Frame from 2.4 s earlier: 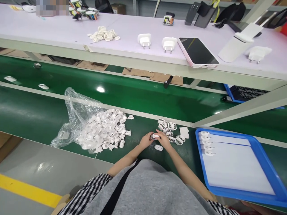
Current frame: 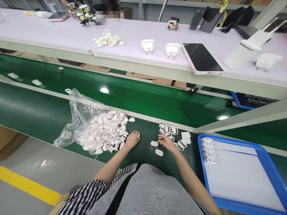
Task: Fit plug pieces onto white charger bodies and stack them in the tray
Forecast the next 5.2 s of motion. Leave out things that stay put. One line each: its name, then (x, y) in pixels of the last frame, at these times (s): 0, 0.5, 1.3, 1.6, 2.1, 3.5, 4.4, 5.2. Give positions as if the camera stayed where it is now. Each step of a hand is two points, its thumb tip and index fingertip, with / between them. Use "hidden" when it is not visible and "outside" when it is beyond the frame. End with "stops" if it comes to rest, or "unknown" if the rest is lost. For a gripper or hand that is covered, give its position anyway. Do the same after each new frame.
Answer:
white charger body: hidden (163, 124) (153, 135) (154, 135) (154, 137) (154, 137) (154, 138) (153, 142)
white plug piece: (138, 137) (174, 137) (158, 133) (155, 135) (154, 136) (154, 136) (153, 137) (154, 140)
left hand: (138, 137)/(140, 134) (159, 125)/(165, 122) (153, 138)/(153, 134) (154, 138)/(155, 133) (153, 138)/(153, 135) (151, 137)/(151, 136) (152, 142)/(152, 139) (149, 138)/(152, 137)
right hand: (158, 140)/(157, 135) (174, 135)/(172, 135) (157, 134)/(158, 132) (156, 136)/(154, 135) (156, 138)/(153, 134) (154, 138)/(153, 134) (154, 138)/(153, 136) (156, 144)/(151, 136)

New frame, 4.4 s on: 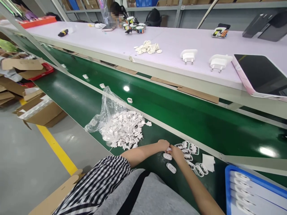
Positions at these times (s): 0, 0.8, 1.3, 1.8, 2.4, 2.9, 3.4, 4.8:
white assembled charger: (171, 168) (171, 168) (171, 168) (171, 168) (171, 168) (171, 168) (171, 168) outside
white charger with plug piece: (167, 156) (167, 156) (167, 156) (167, 156) (167, 156) (167, 156) (167, 156) (205, 209)
white charger body: (169, 150) (168, 154) (168, 154) (168, 154) (168, 154) (168, 154) (168, 154) (206, 201)
white charger body: hidden hidden (180, 148) (175, 150) (176, 150) (174, 149) (172, 150) (206, 192)
white plug piece: (169, 149) (169, 153) (169, 155) (169, 155) (169, 155) (169, 155) (169, 155) (213, 204)
white plug piece: hidden (167, 152) (199, 163) (178, 150) (178, 150) (175, 148) (174, 150) (217, 198)
left hand: (166, 153)/(167, 150) (165, 149)/(168, 149) (180, 154)/(184, 146) (173, 153)/(176, 148) (175, 152)/(174, 148) (173, 152)/(173, 149) (169, 152)/(171, 148) outside/(201, 185)
right hand: (169, 150)/(168, 148) (171, 158)/(167, 148) (199, 159)/(196, 160) (179, 151)/(177, 148) (177, 151)/(176, 147) (176, 152)/(175, 150) (173, 153)/(174, 150) (222, 197)/(214, 195)

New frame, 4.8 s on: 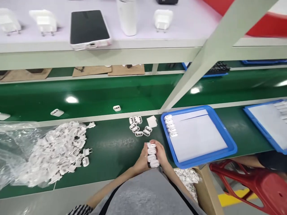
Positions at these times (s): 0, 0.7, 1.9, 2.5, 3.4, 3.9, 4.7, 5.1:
white assembled charger: (154, 164) (180, 154) stops
white charger with plug piece: (152, 158) (180, 148) stops
white charger body: (152, 152) (178, 142) stops
white charger body: (152, 146) (176, 138) stops
white charger body: hidden hidden (140, 134) (137, 135) (143, 146) (138, 150) stops
white plug piece: (152, 151) (181, 142) (179, 144) hidden hidden hidden hidden hidden
white plug piece: (152, 145) (179, 137) (177, 139) hidden hidden hidden hidden hidden
left hand: (154, 166)/(147, 143) (181, 156)/(173, 140) (136, 141)/(134, 134) (87, 134)/(85, 127) (139, 150)/(138, 145) (136, 153)/(136, 146) (136, 152)/(137, 154) (137, 155)/(138, 146)
right hand: (155, 141)/(152, 144) (186, 134)/(180, 133) (196, 132)/(194, 130) (139, 138)/(138, 131) (139, 148)/(138, 144) (139, 152)/(135, 147) (141, 149)/(140, 149) (149, 144)/(148, 138)

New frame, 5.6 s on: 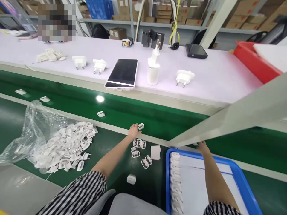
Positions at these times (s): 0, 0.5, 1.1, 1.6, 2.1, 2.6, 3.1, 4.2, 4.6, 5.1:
white charger body: (141, 126) (123, 144) (117, 174) (117, 174) (121, 168) (118, 164) (118, 165) (121, 165) (121, 164) (123, 164)
white charger body: (197, 143) (169, 173) (128, 172) (130, 171) stops
white plug piece: hidden hidden (78, 157) (121, 172) (127, 170) (122, 161) (120, 163) (122, 164) stops
left hand: (139, 131)/(137, 124) (125, 145)/(126, 140) (81, 161)/(82, 154) (121, 170)/(124, 165) (120, 172)/(123, 165) (119, 165)/(122, 158) (119, 171)/(120, 160) (119, 167)/(121, 163) (120, 166)/(122, 162) (121, 165)/(122, 163)
right hand: (198, 146)/(194, 140) (169, 175)/(170, 166) (128, 174)/(127, 168) (118, 179)/(120, 164) (127, 166)/(130, 164) (124, 157)/(123, 157) (121, 164)/(119, 161) (122, 166)/(123, 164) stops

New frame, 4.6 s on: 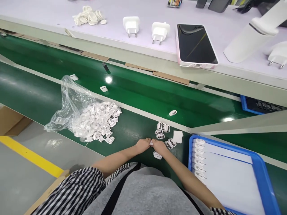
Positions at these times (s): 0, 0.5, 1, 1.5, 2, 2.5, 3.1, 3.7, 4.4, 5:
white charger body: (173, 112) (173, 112) (173, 112) (189, 120) (168, 135) stops
right hand: (152, 145)/(152, 143) (153, 144)/(152, 143) (156, 143)/(154, 140) (190, 122)/(187, 119) (172, 140)/(169, 135) (152, 148)/(150, 144) (152, 143)/(150, 139) (150, 146)/(149, 141) (150, 145)/(150, 144) (153, 142)/(150, 137)

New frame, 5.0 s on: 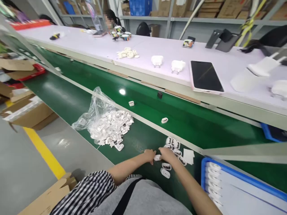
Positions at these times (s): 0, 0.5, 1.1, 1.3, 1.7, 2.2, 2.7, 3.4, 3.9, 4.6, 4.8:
white charger body: (165, 120) (164, 119) (149, 133) (149, 134) (151, 134) (150, 135) (152, 136) (151, 138) (151, 145) stops
white charger body: (131, 103) (131, 103) (131, 103) (131, 103) (131, 103) (131, 103) (131, 103) (131, 103) (131, 103) (162, 121) (153, 127)
white plug piece: hidden hidden hidden hidden hidden hidden hidden hidden (160, 128) (172, 132) (156, 134)
left hand: (151, 162)/(155, 153) (123, 130)/(123, 127) (149, 136)/(151, 134) (151, 134)/(153, 132) (152, 129)/(155, 134) (150, 140)/(150, 133) (151, 138)/(152, 134) (144, 134)/(145, 131) (156, 129)/(158, 128) (160, 130)/(161, 127) (152, 135)/(154, 131)
right hand: (162, 153)/(159, 148) (167, 123)/(165, 122) (152, 137)/(150, 130) (153, 133)/(150, 131) (153, 136)/(152, 133) (153, 137)/(151, 134) (154, 137)/(151, 134) (152, 140)/(150, 138) (162, 129)/(161, 127) (170, 132)/(169, 131) (157, 134)/(156, 132)

